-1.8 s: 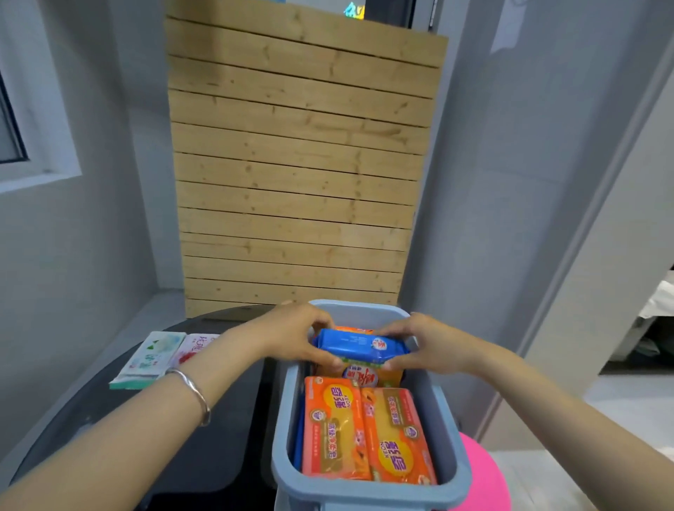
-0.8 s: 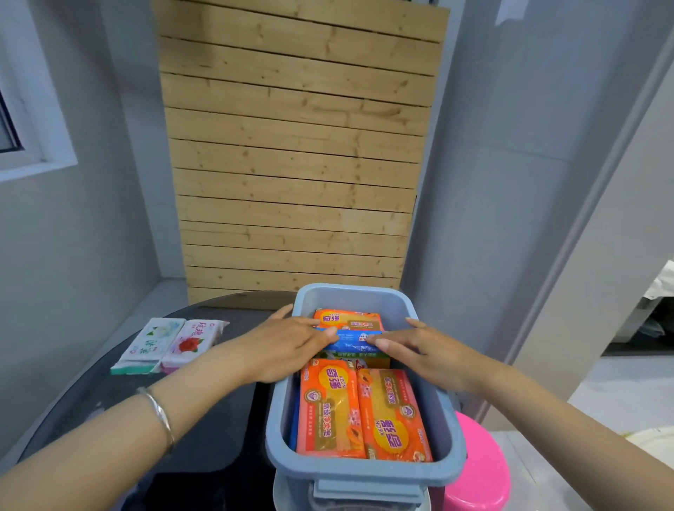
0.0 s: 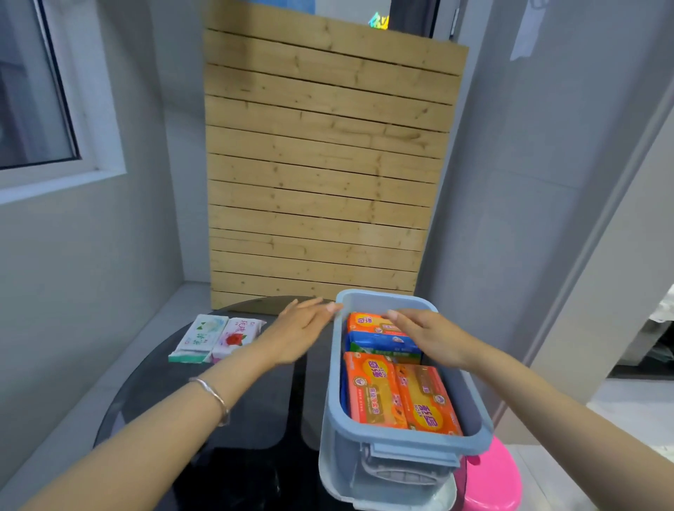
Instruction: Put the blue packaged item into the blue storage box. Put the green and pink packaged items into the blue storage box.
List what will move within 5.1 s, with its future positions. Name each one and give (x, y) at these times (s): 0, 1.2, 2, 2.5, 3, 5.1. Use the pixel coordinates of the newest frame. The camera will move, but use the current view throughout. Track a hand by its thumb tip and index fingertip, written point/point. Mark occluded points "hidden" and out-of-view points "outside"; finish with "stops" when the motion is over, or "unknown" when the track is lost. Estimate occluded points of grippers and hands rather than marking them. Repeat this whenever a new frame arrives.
green and white packet: (199, 337) (207, 330) (309, 254) (371, 312) (374, 325) (211, 321)
pink and white packet: (237, 337) (237, 329) (351, 264) (407, 323) (405, 328) (261, 323)
blue storage box: (400, 395) (400, 395) (400, 395) (400, 395) (400, 395) (225, 377)
left hand: (331, 305)/(344, 301) (194, 324)/(203, 324) (299, 248)/(298, 237) (367, 298)/(357, 281) (368, 313)/(369, 301) (209, 315)/(210, 301)
right hand: (387, 311)/(376, 324) (224, 330)/(236, 321) (342, 262)/(347, 252) (401, 315)/(401, 314) (399, 318)/(396, 315) (277, 328)/(280, 321)

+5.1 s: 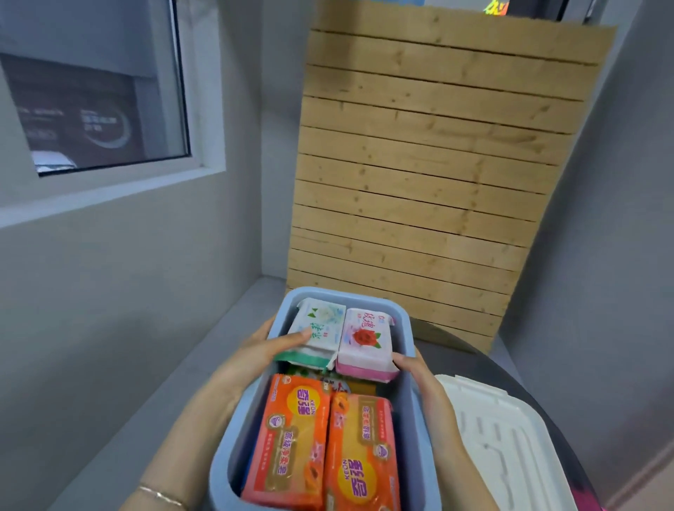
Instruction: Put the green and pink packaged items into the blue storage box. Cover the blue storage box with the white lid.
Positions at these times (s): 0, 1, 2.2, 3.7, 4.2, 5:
blue storage box: (329, 411) (331, 507) (331, 507) (331, 507) outside (430, 413)
white box lid: (500, 448) (500, 448) (660, 393) (332, 380) (334, 385) (430, 333)
left hand: (313, 333)/(310, 314) (506, 407)/(463, 339) (588, 366)/(587, 360) (269, 359)/(283, 355) (296, 368)/(288, 378) (452, 358)/(402, 374)
right hand: (382, 357)/(380, 346) (557, 443)/(558, 408) outside (402, 393)/(385, 373) (402, 387)/(389, 359) (537, 386)/(504, 384)

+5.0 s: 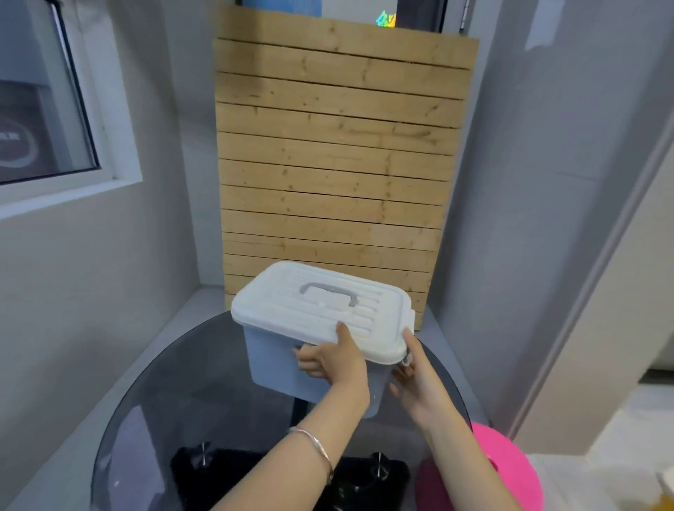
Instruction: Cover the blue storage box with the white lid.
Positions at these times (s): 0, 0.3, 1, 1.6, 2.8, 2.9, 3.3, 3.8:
blue storage box: (305, 363) (319, 366) (317, 374) stops
white box lid: (324, 306) (324, 307) (322, 312) (322, 312) (313, 312) (313, 313) (313, 311) (309, 297)
left hand: (338, 322)/(303, 344) (249, 293)/(242, 318) (244, 306)/(249, 317) (258, 302)/(251, 301) (378, 306)/(384, 292) (378, 306)/(384, 292) (369, 293)/(376, 288) (307, 312)/(297, 283)
right hand: (401, 332)/(383, 337) (392, 329)/(396, 327) (391, 323)/(394, 319) (388, 316)/(393, 318) (395, 321)/(391, 317) (397, 321)/(392, 315) (390, 313)/(392, 304) (347, 328)/(377, 281)

